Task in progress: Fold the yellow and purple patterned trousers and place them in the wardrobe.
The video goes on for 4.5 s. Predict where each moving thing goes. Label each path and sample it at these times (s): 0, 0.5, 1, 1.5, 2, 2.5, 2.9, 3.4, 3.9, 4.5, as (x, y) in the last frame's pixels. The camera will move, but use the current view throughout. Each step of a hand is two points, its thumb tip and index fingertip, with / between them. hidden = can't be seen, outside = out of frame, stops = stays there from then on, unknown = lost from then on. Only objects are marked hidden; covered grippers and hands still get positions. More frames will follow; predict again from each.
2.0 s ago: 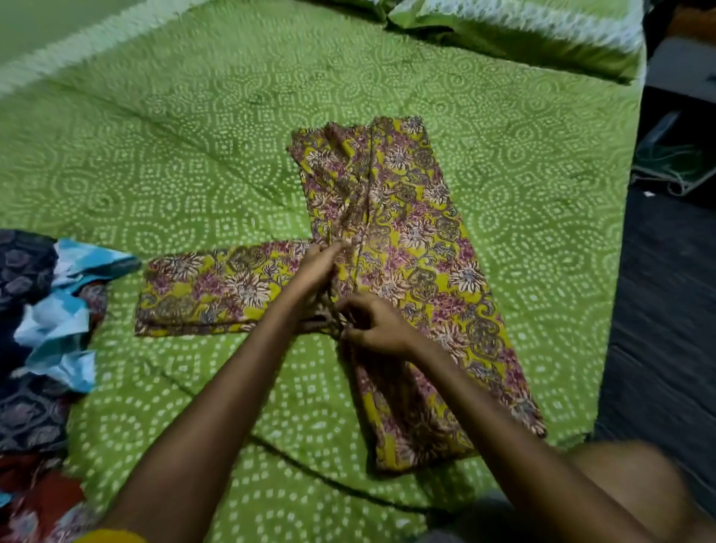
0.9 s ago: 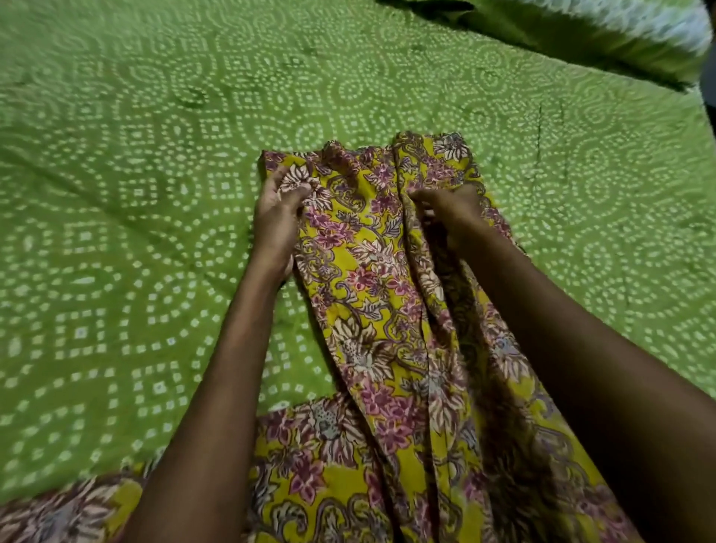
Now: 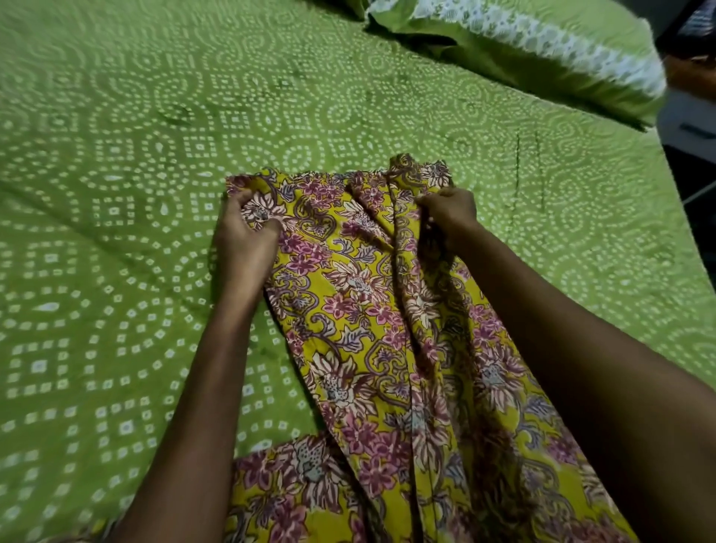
yellow and purple patterned trousers: (403, 392) (400, 398) (406, 396) (403, 399) (403, 405) (413, 398) (417, 396) (416, 402) (418, 398) (426, 406)
left hand: (279, 216)/(253, 185) (272, 215)/(248, 188) (279, 216)/(266, 186) (271, 212)/(268, 192) (263, 172)/(296, 214) (315, 222)/(300, 230) (307, 217)/(301, 210) (312, 210)/(300, 211) (309, 235)/(290, 207) (304, 249)/(290, 194)
right hand: (415, 198)/(424, 206) (386, 224)/(419, 211) (415, 259)/(426, 253) (440, 250)/(444, 249) (317, 265)/(308, 266) (381, 192)/(406, 160) (452, 188)/(457, 192) (350, 200)/(329, 191) (408, 178)/(419, 159) (456, 165)/(461, 161)

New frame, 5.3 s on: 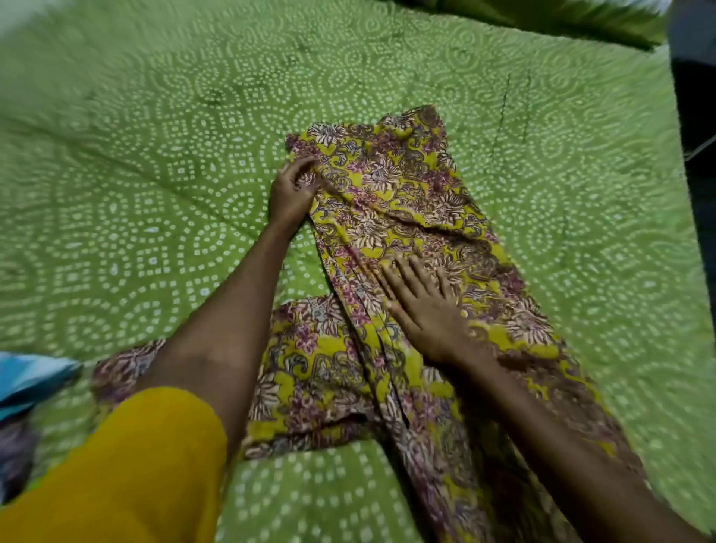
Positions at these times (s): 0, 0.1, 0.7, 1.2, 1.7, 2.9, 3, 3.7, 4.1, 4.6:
yellow and purple patterned trousers: (414, 330) (417, 334) (440, 346) (457, 360) (473, 370) (457, 357) (457, 359) (424, 339) (404, 325) (389, 317)
left hand: (316, 193)/(316, 162) (315, 200)/(313, 169) (402, 363)/(389, 382) (440, 452)/(447, 414) outside (420, 466)/(394, 462) (409, 472)/(381, 458) (370, 243)/(360, 214) (330, 172)/(291, 164) (286, 144)/(275, 139)
right hand: (387, 298)/(388, 256) (401, 340)/(396, 292) (405, 410)/(408, 402) (590, 526)/(554, 464) (631, 540)/(580, 458) (497, 454)/(488, 423) (492, 453)/(488, 431) (423, 287)/(411, 254) (421, 166)/(434, 159) (419, 135)/(430, 121)

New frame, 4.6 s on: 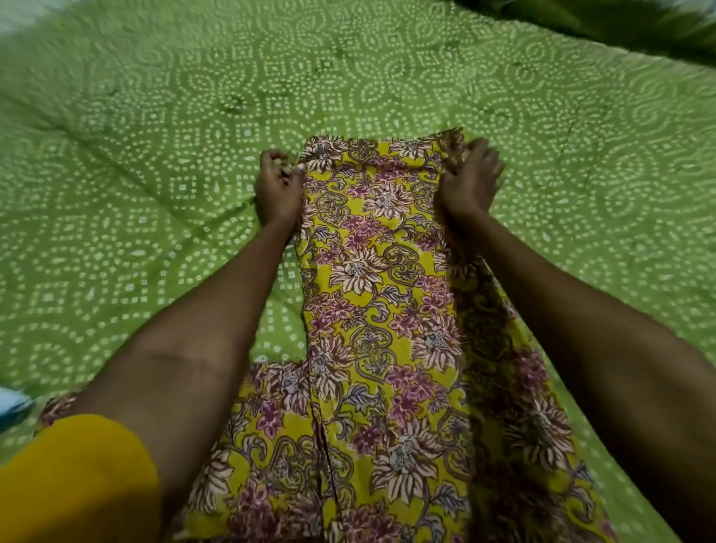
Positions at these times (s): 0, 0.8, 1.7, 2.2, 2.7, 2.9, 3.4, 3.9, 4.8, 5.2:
yellow and purple patterned trousers: (386, 375) (404, 411) (377, 496) (437, 444) (440, 436) (440, 436) (447, 459) (447, 485) (437, 380) (421, 491)
left hand: (300, 167)/(288, 160) (275, 257)/(267, 238) outside (413, 433)/(429, 390) (460, 491)/(417, 380) (458, 487)/(420, 381) (452, 512)/(419, 413) outside/(408, 542) (364, 507)/(345, 486) outside
right hand: (453, 171)/(470, 155) (421, 364)/(461, 334) (318, 367)/(307, 353) (527, 416)/(521, 420) (533, 417)/(531, 378) (479, 447)/(480, 392) outside/(498, 451) outside (557, 468)/(547, 473) outside

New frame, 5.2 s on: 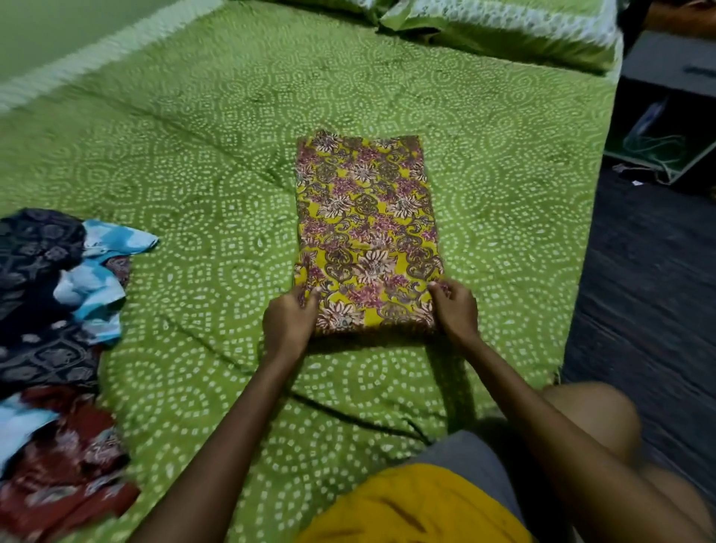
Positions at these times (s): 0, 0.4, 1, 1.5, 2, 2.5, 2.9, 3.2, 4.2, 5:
yellow and purple patterned trousers: (365, 235) (358, 263) (359, 259) (357, 265) (360, 268) (358, 262) (360, 217) (361, 225) (345, 294) (346, 295)
left hand: (316, 283)/(305, 298) (306, 302)/(282, 289) (353, 296)/(352, 269) (326, 349)/(316, 294) (337, 325)/(341, 285) (332, 300)/(341, 285) (281, 216)/(317, 241) (311, 238)/(305, 270) (285, 338)/(273, 375) (337, 328)/(322, 292)
right hand: (431, 280)/(428, 291) (432, 296)/(446, 292) (370, 298)/(376, 266) (394, 324)/(411, 283) (401, 378)/(391, 333) (416, 341)/(395, 316) (438, 220)/(423, 230) (415, 260)/(413, 262) (409, 318)/(416, 335) (361, 308)/(381, 276)

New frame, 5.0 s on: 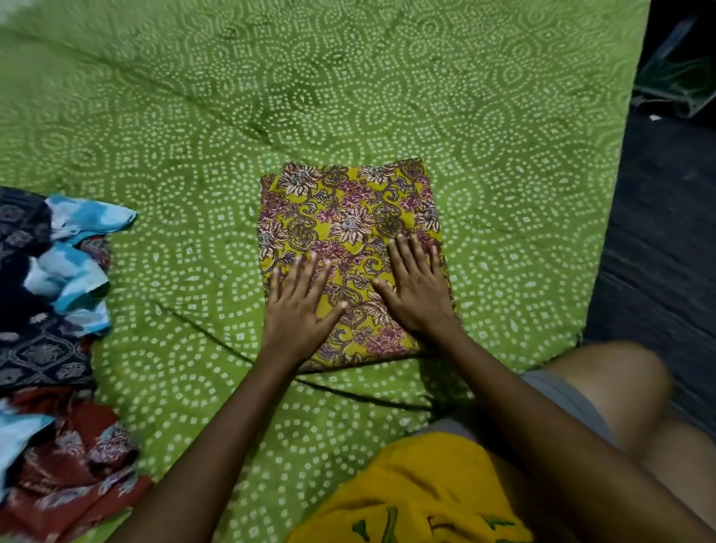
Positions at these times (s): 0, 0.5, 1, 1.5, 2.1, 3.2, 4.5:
yellow and purple patterned trousers: (352, 264) (353, 260) (367, 280) (363, 275) (364, 274) (366, 279) outside
left hand: (345, 300)/(326, 261) (339, 304)/(330, 259) (280, 236)/(314, 262) (296, 254)/(298, 259) (281, 244)/(269, 251) (334, 277)/(300, 239) outside
right hand: (370, 278)/(389, 240) (403, 328)/(390, 300) (461, 236)/(429, 265) (444, 249)/(439, 251) (453, 244)/(462, 250) (355, 261)/(368, 251) outside

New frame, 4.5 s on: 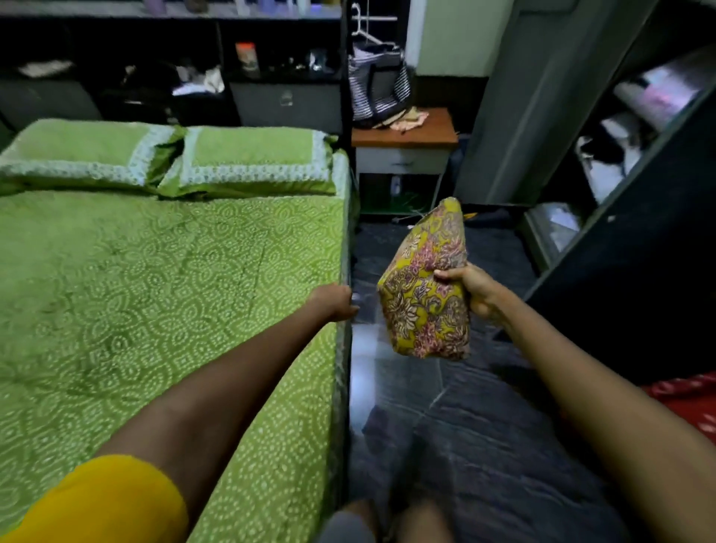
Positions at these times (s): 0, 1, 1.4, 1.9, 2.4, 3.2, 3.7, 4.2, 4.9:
yellow and purple patterned trousers: (427, 286) (521, 140) (551, 98) (616, 48) (667, 22) outside outside outside outside
left hand: (358, 305)/(342, 299) (431, 175)/(419, 178) (464, 129)/(457, 132) (537, 85)/(525, 89) (609, 43)/(603, 50) outside outside outside outside
right hand: (432, 277)/(431, 267) (529, 124)/(526, 125) (563, 83)/(561, 84) (626, 33)/(625, 37) (681, 10)/(677, 9) outside outside outside outside

